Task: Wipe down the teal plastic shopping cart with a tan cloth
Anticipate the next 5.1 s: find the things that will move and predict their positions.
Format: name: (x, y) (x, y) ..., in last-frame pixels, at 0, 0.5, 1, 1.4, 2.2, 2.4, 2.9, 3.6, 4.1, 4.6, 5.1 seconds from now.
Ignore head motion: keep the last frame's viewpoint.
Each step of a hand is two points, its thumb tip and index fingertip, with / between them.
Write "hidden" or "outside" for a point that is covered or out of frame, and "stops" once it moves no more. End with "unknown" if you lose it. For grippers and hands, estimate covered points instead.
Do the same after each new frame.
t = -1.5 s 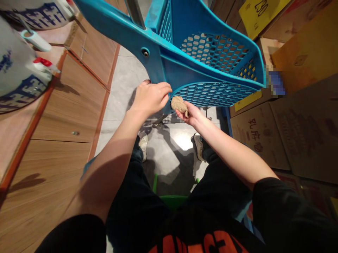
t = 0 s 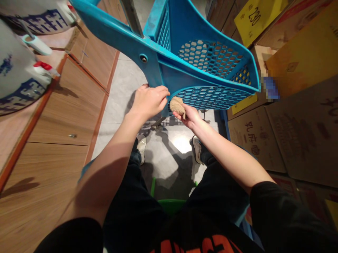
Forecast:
tan cloth: (177, 106) (175, 101) (176, 101) (178, 106) (175, 115) (173, 111) (170, 118) (172, 107) (169, 126) (190, 118) (179, 116)
left hand: (164, 98)/(170, 97) (164, 97)/(171, 96) (164, 98)/(170, 97) (164, 98)/(171, 96) (164, 97)/(171, 96) (164, 97)/(170, 96) (164, 97)/(171, 96) (164, 98)/(170, 96) (164, 100)/(171, 98) (160, 117)/(156, 113) (162, 112)/(160, 106)
right hand: (177, 104)/(176, 103) (174, 100)/(173, 98) (175, 100)/(173, 98) (179, 103)/(177, 101) (177, 113)/(176, 110) (173, 109)/(173, 107) (171, 116)/(169, 112) (172, 103)/(170, 100) (170, 126)/(171, 124) (189, 118)/(192, 118) (176, 115)/(180, 117)

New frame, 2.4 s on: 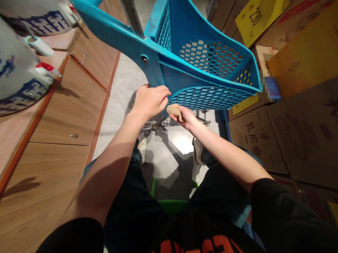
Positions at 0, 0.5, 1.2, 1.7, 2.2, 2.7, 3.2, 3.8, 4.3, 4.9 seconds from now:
teal plastic shopping cart: (178, 62) (179, 62) (179, 62) (180, 62) (180, 61) (181, 60) (183, 61) (188, 69) (189, 71) (187, 68)
tan cloth: (174, 111) (171, 118) (173, 107) (170, 126) (191, 118) (180, 116) (177, 116) (174, 114) (182, 111) (178, 112)
left hand: (165, 98)/(172, 97) (165, 98)/(172, 96) (166, 98)/(171, 96) (166, 100)/(173, 98) (161, 117)/(157, 113) (163, 112)/(161, 106) stops
right hand: (174, 109)/(174, 107) (172, 116)/(170, 112) (173, 104)/(171, 100) (171, 126)/(172, 124) (190, 118)/(193, 118) (177, 116)/(181, 117) (175, 117)/(178, 117) (175, 115)/(178, 114) (181, 112)/(184, 112) (175, 113)/(179, 113)

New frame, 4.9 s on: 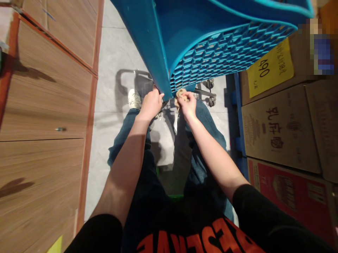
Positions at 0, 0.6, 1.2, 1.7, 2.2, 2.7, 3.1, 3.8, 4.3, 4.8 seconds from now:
teal plastic shopping cart: (193, 27) (189, 21) (184, 17) (184, 18) (183, 17) (184, 16) (184, 17) stops
tan cloth: (180, 96) (173, 99) (185, 89) (179, 92) (169, 98) (170, 97) (164, 99) (165, 96) (166, 103) (166, 103)
right hand: (177, 98)/(182, 97) (173, 101)/(177, 98) (179, 93)/(183, 92) (175, 96)/(179, 93) (169, 99)/(172, 97) (165, 100)/(168, 99) (165, 104)/(162, 101) stops

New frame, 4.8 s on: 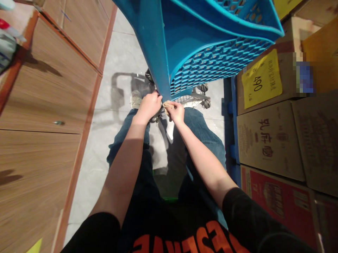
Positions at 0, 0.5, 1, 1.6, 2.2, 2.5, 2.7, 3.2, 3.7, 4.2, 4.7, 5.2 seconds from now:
teal plastic shopping cart: (190, 35) (190, 34) (188, 33) (185, 18) (177, 18) (176, 20) (176, 17) (178, 17) (177, 18) (178, 17) (176, 20) (178, 16)
tan cloth: (167, 106) (174, 99) (182, 91) (221, 41) (191, 68) (189, 71) (187, 74) (186, 72) (192, 60) (200, 48) (173, 69) (168, 76)
left hand: (158, 97)/(157, 96) (158, 97)/(157, 95) (160, 98)/(157, 97) (177, 94)/(173, 95) (180, 75)/(181, 76) (181, 85)/(183, 82) (182, 88)/(183, 84) (182, 82)/(182, 82) (178, 91)/(176, 93) (176, 89)/(174, 93) (168, 102)/(166, 102) (153, 81)/(153, 87)
right hand: (165, 107)/(166, 105) (172, 100)/(174, 98) (183, 91)/(183, 89) (213, 52)/(217, 50) (188, 71)/(189, 67) (187, 74)/(187, 69) (185, 77)/(184, 70) (189, 76)/(183, 70) (195, 66)/(189, 61) (196, 62)/(190, 55) (176, 79)/(169, 73) (172, 84)/(165, 76)

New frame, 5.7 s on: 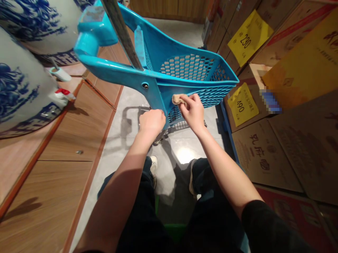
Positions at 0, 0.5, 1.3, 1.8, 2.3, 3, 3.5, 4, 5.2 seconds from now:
tan cloth: (178, 99) (190, 93) (206, 92) (192, 94) (178, 108) (176, 113) (176, 116) (178, 113) (178, 125)
left hand: (160, 115)/(161, 119) (169, 101)/(177, 84) (166, 95)/(172, 82) (166, 97)/(172, 82) (166, 95)/(173, 81) (167, 97)/(172, 82) (167, 96)/(175, 86) (172, 114)/(177, 114) (169, 111)/(178, 109)
right hand: (183, 104)/(178, 99) (195, 98)/(191, 92) (207, 94)/(207, 88) (196, 97)/(194, 93) (183, 111)/(180, 109) (181, 117)/(177, 116) (179, 119)/(176, 118) (179, 117)/(177, 116) (177, 121)/(179, 121)

